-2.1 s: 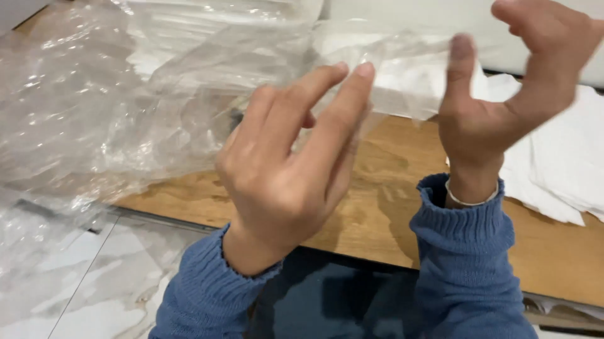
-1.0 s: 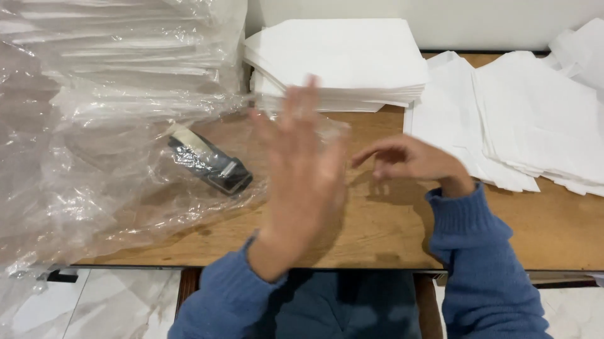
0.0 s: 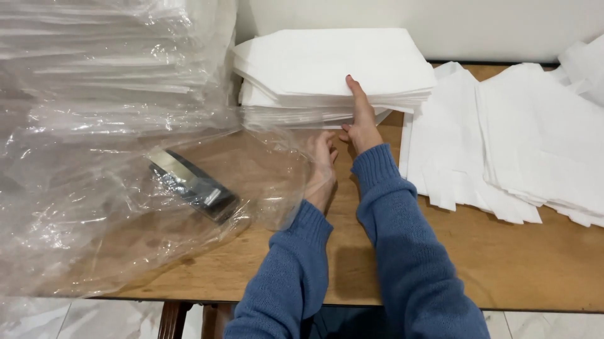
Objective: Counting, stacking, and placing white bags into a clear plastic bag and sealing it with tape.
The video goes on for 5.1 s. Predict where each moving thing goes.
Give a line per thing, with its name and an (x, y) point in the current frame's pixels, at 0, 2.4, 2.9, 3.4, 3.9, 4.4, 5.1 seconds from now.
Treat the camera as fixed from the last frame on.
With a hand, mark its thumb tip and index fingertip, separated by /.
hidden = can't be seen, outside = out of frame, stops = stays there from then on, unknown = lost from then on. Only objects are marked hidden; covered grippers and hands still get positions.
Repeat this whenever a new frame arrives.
clear plastic bag: (193, 193) (329, 52) (316, 99) (302, 141) (280, 98) (302, 140) (230, 97)
thick stack of white bags: (335, 72) (439, 180) (429, 192) (429, 192) (424, 193) (406, 206) (425, 173)
left hand: (334, 129)/(312, 133) (405, 125)/(389, 134) (370, 193)/(347, 200) (359, 256)/(316, 254) (299, 151)/(289, 140) (311, 180)/(314, 174) (291, 194)/(251, 115)
right hand: (348, 71)/(360, 97) (449, 224)/(439, 214) (463, 259)/(428, 258) (561, 185)/(545, 191) (517, 199)/(526, 193) (502, 210)/(487, 213) (503, 232)/(514, 202)

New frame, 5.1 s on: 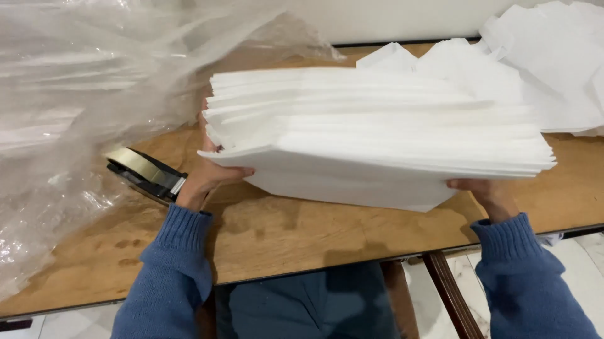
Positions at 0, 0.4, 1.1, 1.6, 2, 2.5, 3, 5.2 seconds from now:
clear plastic bag: (179, 80) (160, 117) (170, 101) (174, 94) (180, 99) (180, 100) (186, 94) (233, 89)
thick stack of white bags: (373, 137) (370, 120) (371, 122) (375, 129) (373, 133) (373, 139) (379, 151) (409, 183)
left hand: (253, 169)/(203, 98) (243, 164)/(217, 88) (247, 169)/(245, 112) (238, 167)/(240, 97) (252, 176)/(252, 113) (244, 163)/(243, 106) (250, 173)/(244, 105) (339, 98)/(338, 87)
right hand: (449, 183)/(455, 157) (468, 159)/(476, 126) (495, 157)/(516, 109) (498, 173)/(490, 143) (478, 198)/(508, 110) (481, 180)/(501, 124) (495, 257)/(534, 110) (428, 202)/(418, 154)

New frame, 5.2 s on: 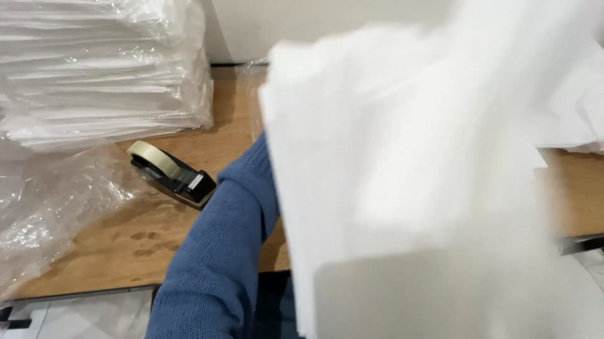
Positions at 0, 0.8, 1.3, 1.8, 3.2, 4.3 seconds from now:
clear plastic bag: (253, 94) (304, 100) (315, 96) (311, 97) (310, 98) (327, 82)
thick stack of white bags: (411, 184) (323, 242) (332, 238) (332, 239) (351, 237) (367, 215)
left hand: (348, 105)/(348, 95) (335, 80)/(305, 95) (311, 111)/(310, 119) (367, 109)/(344, 102) (257, 138)/(258, 119) (278, 151)/(276, 137)
right hand: (428, 201)/(419, 158) (365, 245)/(349, 180) (362, 220)/(339, 176) (361, 225)/(337, 177) (360, 196)/(356, 171) (402, 177)/(392, 167)

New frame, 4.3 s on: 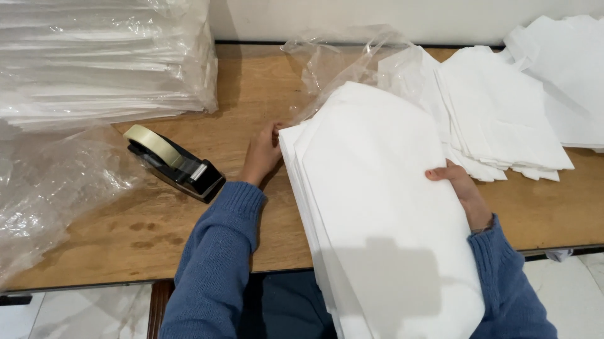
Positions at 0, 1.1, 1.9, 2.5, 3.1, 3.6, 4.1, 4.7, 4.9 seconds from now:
clear plastic bag: (344, 66) (346, 76) (333, 78) (324, 81) (345, 96) (356, 96) (353, 97) (402, 18) (369, 28)
thick stack of white bags: (382, 212) (381, 210) (357, 193) (361, 205) (371, 208) (390, 203) (390, 206) (388, 72) (357, 78)
left hand: (288, 140)/(286, 125) (279, 122)/(291, 131) (288, 106)/(275, 121) (414, 149)/(419, 99) (282, 136)/(263, 136) (326, 152)/(296, 150) (345, 146)/(320, 157) (337, 45)/outside (315, 89)/(280, 28)
right hand: (423, 174)/(411, 161) (408, 168)/(402, 161) (396, 149)/(402, 128) (394, 153)/(396, 144) (434, 135)/(409, 139) (440, 150)/(434, 153) (415, 147)/(439, 136) (446, 65)/(500, 21) (390, 101)/(435, 59)

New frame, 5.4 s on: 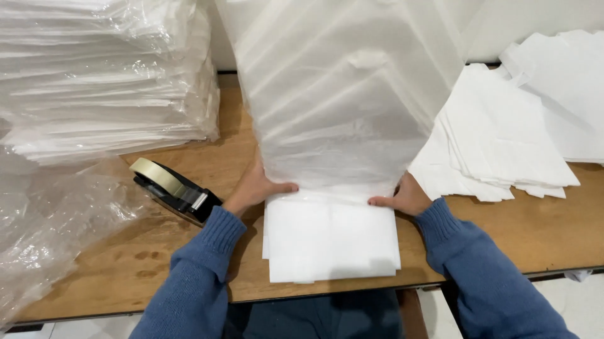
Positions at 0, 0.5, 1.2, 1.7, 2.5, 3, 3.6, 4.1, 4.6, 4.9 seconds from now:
clear plastic bag: (344, 94) (338, 101) (325, 148) (328, 153) (328, 158) (328, 159) (326, 154) (322, 155) (329, 152) (328, 151)
thick stack of white bags: (335, 155) (339, 153) (335, 207) (330, 171) (330, 169) (328, 162) (324, 145) (315, 134) (327, 132) (325, 130)
left hand: (295, 194)/(272, 141) (304, 182)/(283, 145) (318, 294)/(283, 190) (309, 270)/(325, 219) (301, 256)/(312, 224) (344, 292)/(339, 278) (351, 282)/(331, 249) (333, 254)/(329, 250) (351, 225)/(359, 214) (342, 228)/(354, 215)
right hand: (383, 188)/(399, 144) (365, 123)/(379, 93) (419, 300)/(403, 184) (398, 253)/(370, 214) (375, 253)/(387, 218) (350, 245)/(342, 237) (340, 234)/(334, 222) (328, 217)/(324, 207) (335, 218)/(341, 217) (339, 217)/(346, 215)

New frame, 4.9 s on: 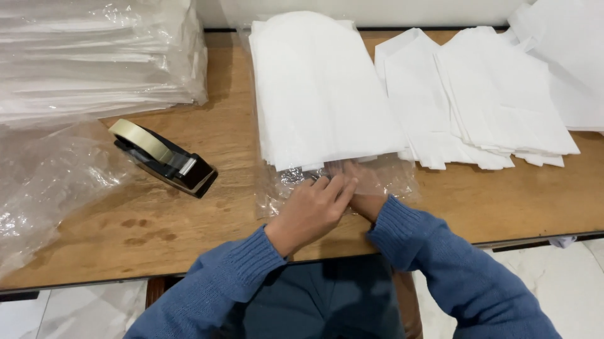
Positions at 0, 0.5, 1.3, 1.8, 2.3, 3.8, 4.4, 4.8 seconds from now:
clear plastic bag: (326, 115) (330, 113) (329, 115) (329, 114) (325, 111) (317, 107) stops
left hand: (341, 195)/(354, 182) (329, 186)/(326, 193) (342, 183)/(342, 172) (327, 204)/(334, 197) (309, 187)/(315, 182) (323, 217)/(314, 182) (322, 213)/(313, 182) (321, 212)/(312, 182)
right hand: (335, 186)/(343, 184) (363, 186)/(358, 187) (357, 175)/(358, 173) (351, 203)/(348, 196) (337, 183)/(331, 181) (370, 194)/(371, 166) (396, 190)/(387, 181) (405, 191)/(399, 187)

